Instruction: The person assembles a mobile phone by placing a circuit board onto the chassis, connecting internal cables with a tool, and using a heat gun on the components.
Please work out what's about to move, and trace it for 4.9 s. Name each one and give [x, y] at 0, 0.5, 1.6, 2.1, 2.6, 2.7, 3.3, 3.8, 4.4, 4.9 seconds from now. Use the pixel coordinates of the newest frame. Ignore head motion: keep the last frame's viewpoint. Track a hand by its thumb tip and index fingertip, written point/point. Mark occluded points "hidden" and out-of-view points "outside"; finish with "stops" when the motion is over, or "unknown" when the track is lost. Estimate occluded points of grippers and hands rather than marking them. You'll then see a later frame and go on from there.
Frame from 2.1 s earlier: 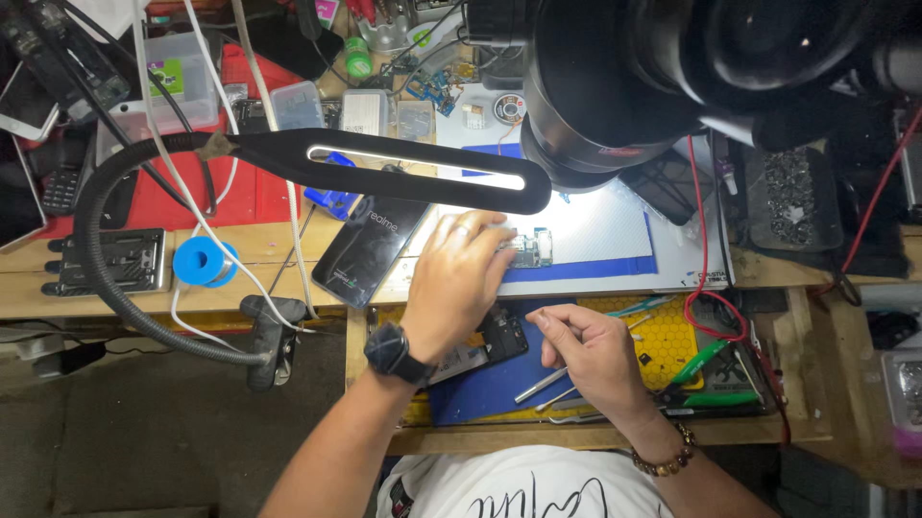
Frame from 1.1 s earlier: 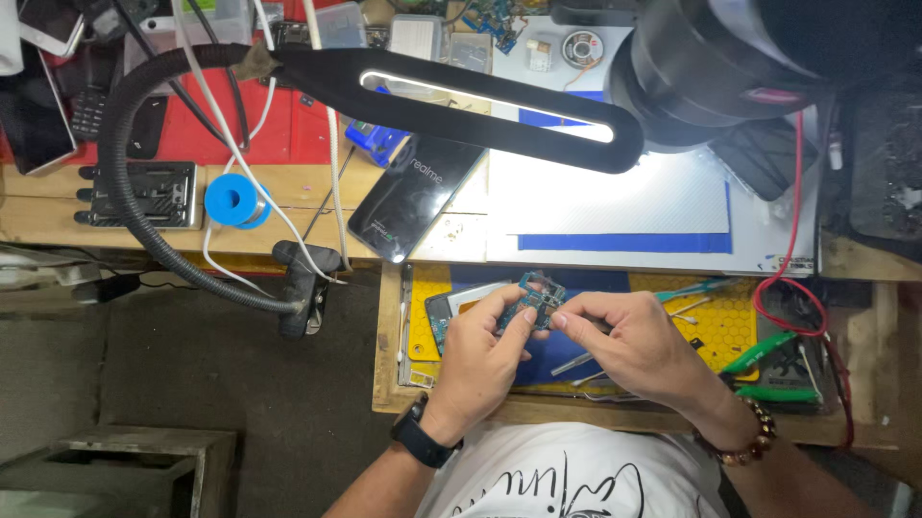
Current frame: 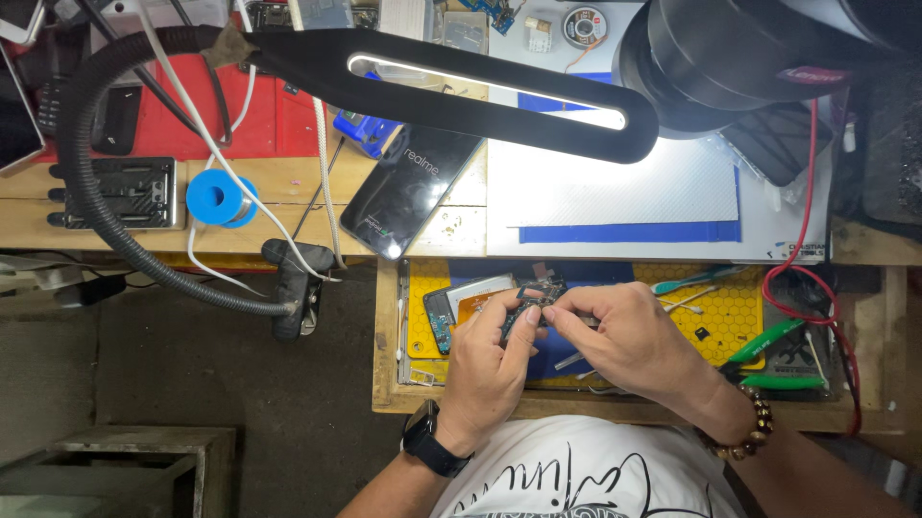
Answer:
small phone circuit board: [533, 302] [530, 310] [524, 306] [526, 309] [524, 306] [523, 306] [530, 309] [545, 299] [518, 318] [515, 321]
roll of thin brown tape: [586, 319] [584, 321] [591, 324] [594, 326] [597, 325] [597, 325] [587, 322] [576, 317] [552, 332] [547, 332]
left hand: [536, 312]/[541, 297] [536, 310]/[539, 302] [529, 305]/[536, 311] [533, 312]/[540, 309] [534, 313]/[537, 309] [533, 315]/[537, 311] [524, 304]/[533, 282] [531, 310]/[533, 295] [508, 304]/[514, 306] [498, 300]/[514, 304]
right hand: [555, 310]/[553, 324] [553, 312]/[553, 323] [557, 313]/[552, 311] [559, 319]/[558, 325] [561, 317]/[553, 320] [560, 320]/[552, 322] [556, 324]/[541, 319] [551, 321]/[541, 305] [539, 349]/[555, 319] [546, 357]/[553, 336]

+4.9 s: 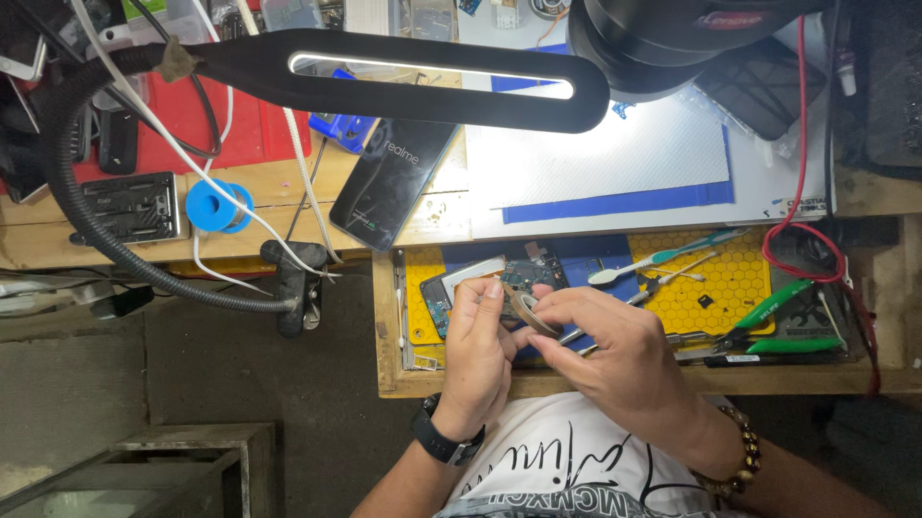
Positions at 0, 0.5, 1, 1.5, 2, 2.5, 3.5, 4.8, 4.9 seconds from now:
small phone circuit board: [509, 307] [509, 304] [507, 299] [511, 305] [518, 308] [518, 311] [525, 305] [531, 318] [532, 317]
roll of thin brown tape: [534, 315] [532, 315] [535, 313] [554, 320] [567, 322] stops
left hand: [490, 287]/[507, 289] [492, 289]/[500, 287] [491, 287]/[499, 284] [498, 288]/[506, 287] [502, 289]/[508, 291] [502, 289]/[507, 295] [502, 293]/[515, 296] [521, 303]/[541, 299] [522, 302]/[542, 300]
right hand: [535, 340]/[541, 319] [533, 346]/[540, 320] [535, 336]/[542, 312] [538, 326]/[551, 316] [545, 324]/[561, 324] [545, 320]/[558, 320] [549, 321]/[549, 291] [547, 325]/[561, 310] [553, 328]/[560, 310]

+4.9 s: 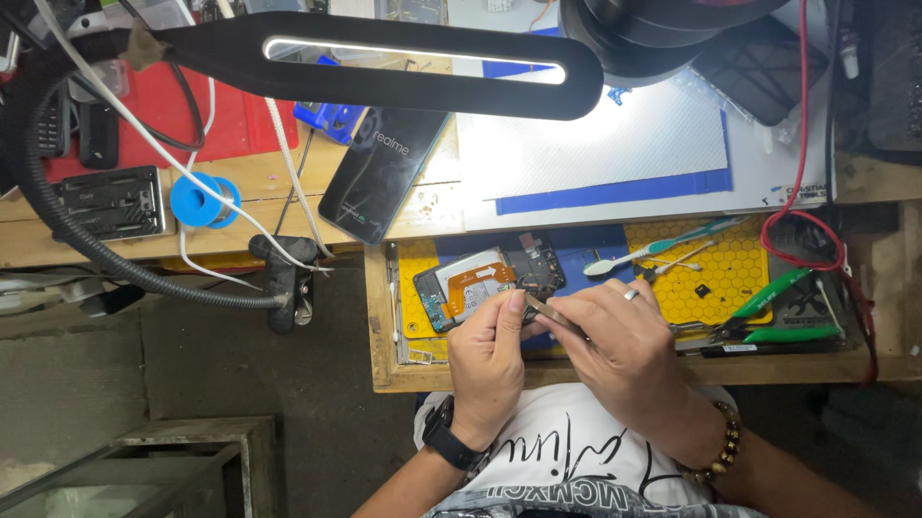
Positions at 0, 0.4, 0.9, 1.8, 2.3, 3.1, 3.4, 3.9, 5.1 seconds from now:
roll of thin brown tape: [562, 319] [566, 325] [575, 320] [582, 315] [584, 314] [588, 318] [590, 321] [585, 314] [594, 339]
left hand: [517, 298]/[537, 296] [517, 299]/[538, 294] [512, 296]/[538, 296] [511, 293]/[543, 301] [512, 294]/[544, 303] [537, 306]/[541, 305] [539, 308]/[540, 302] [547, 312]/[542, 298] [542, 340]/[536, 325]
right hand: [548, 325]/[554, 307] [556, 326]/[561, 312] [560, 325]/[569, 302] [571, 314]/[570, 304] [573, 315]/[571, 302] [568, 314]/[567, 302] [564, 312]/[565, 301] [566, 319]/[565, 302] [567, 343]/[559, 322]

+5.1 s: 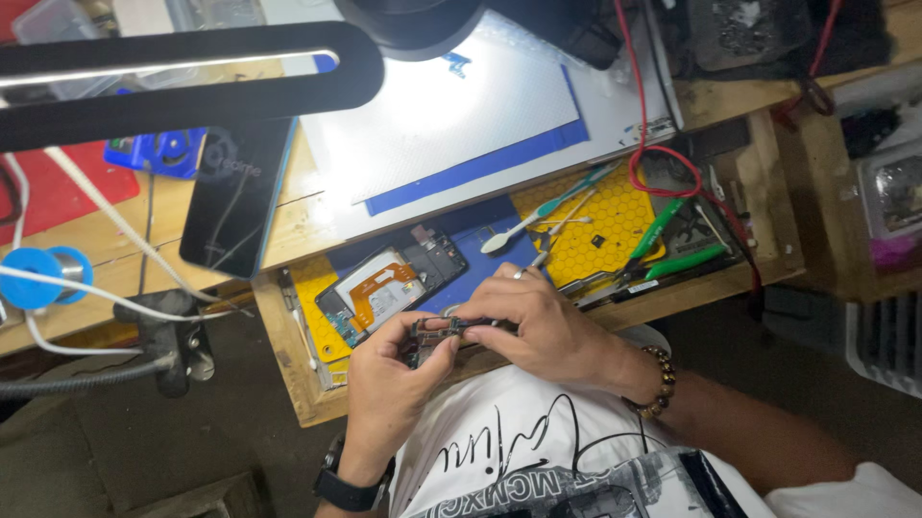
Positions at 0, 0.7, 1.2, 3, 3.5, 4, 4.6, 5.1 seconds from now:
small phone circuit board: [436, 335] [434, 338] [441, 330] [416, 338] [419, 336] [413, 324] [409, 328] [405, 329]
roll of thin brown tape: [497, 328] [488, 334] [489, 326] [447, 330] [449, 329] [449, 317] [446, 315] [444, 309]
left hand: [453, 341]/[445, 327] [449, 339]/[444, 324] [451, 336]/[447, 325] [431, 340]/[435, 328] [432, 339]/[437, 326] [426, 334]/[431, 321] [415, 327]/[421, 311] [402, 323]/[411, 310]

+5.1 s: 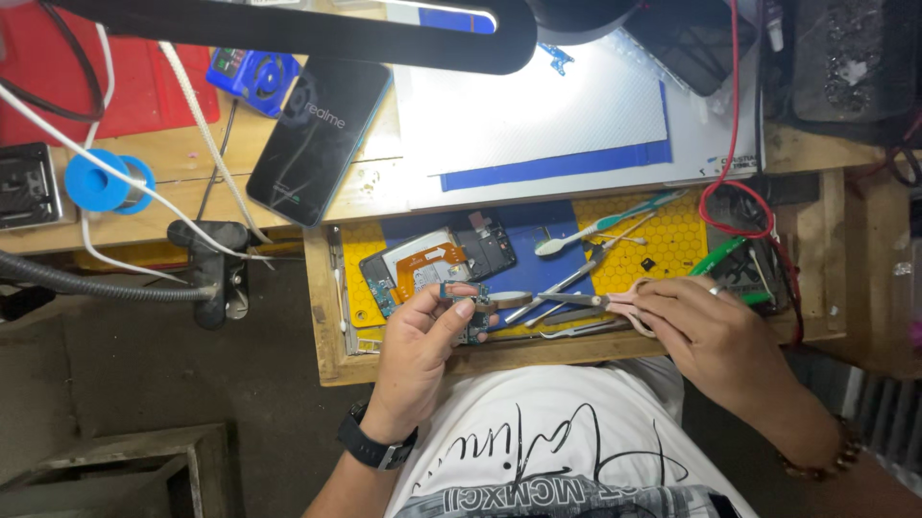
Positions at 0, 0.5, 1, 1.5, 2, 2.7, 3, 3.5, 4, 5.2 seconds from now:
small phone circuit board: [467, 309] [484, 307] [510, 297] [514, 296] [519, 297] [514, 293] [515, 291] [515, 286] [518, 286] [471, 166]
roll of thin brown tape: [509, 299] [525, 295] [554, 274] [558, 272] [566, 275] [536, 295] stops
pink-handled scissors: [611, 304] [640, 310] [586, 356] [580, 356] [568, 347] [651, 279] [652, 274] [669, 283] stops
left hand: [466, 303]/[475, 293] [476, 299]/[485, 289] [502, 290]/[512, 277] [505, 286]/[516, 275] [513, 286]/[524, 276] [518, 291]/[522, 274] [522, 294]/[523, 272] [520, 288]/[518, 270] [518, 291]/[517, 269] [445, 179]/[440, 139]
right hand: [646, 321]/[637, 295] [667, 335]/[653, 296] [608, 410]/[582, 384] [602, 400]/[578, 380] [577, 385]/[557, 372] [667, 312]/[671, 272] [657, 306]/[658, 271] [542, 312]/[543, 276] [542, 289]/[540, 282] [535, 238]/[532, 206]

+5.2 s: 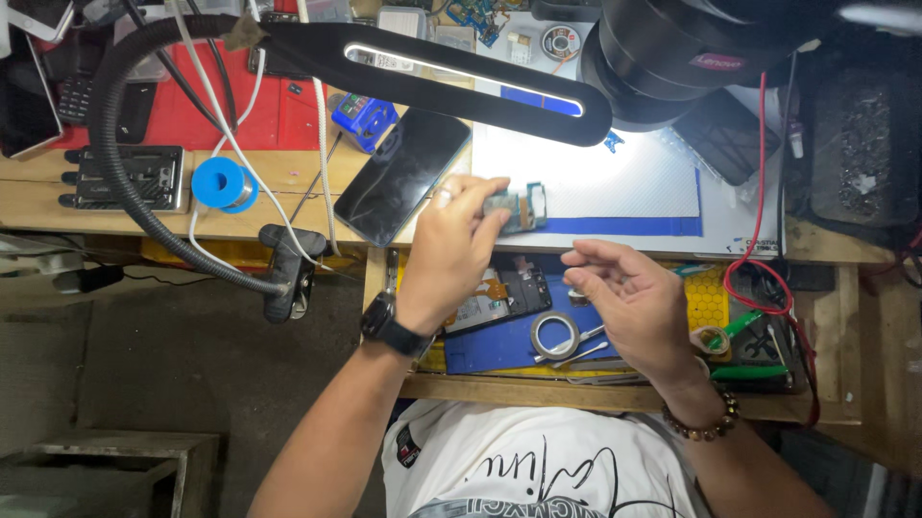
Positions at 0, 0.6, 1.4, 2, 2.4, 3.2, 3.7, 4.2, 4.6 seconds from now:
small phone circuit board: [516, 209] [532, 186] [523, 184] stops
roll of thin brown tape: [555, 335] [563, 337] hidden hidden [681, 309] stops
open phone chassis with orange flex cable: [490, 298] [490, 298] [482, 293] [445, 301] [451, 292] stops
teal and white toothbrush: [648, 275] [648, 275] [634, 278] [664, 274] [696, 283] stops
small metal shield cover: [579, 298] [579, 298] [579, 298] [579, 298] [610, 290] hidden hidden hidden hidden
left hand: [506, 214]/[507, 181] [527, 194]/[529, 161] [478, 326]/[475, 262] [472, 312]/[427, 267] [506, 336]/[491, 299] [518, 358]/[514, 323] [519, 357]/[519, 326] [524, 372]/[523, 342] [473, 380]/[463, 354]
right hand: [575, 276]/[574, 248] [550, 362]/[551, 316] [612, 315]/[620, 277] [637, 292]/[637, 271] [599, 302]/[612, 289] [731, 476]/[724, 466] [835, 461]/[843, 462] unknown

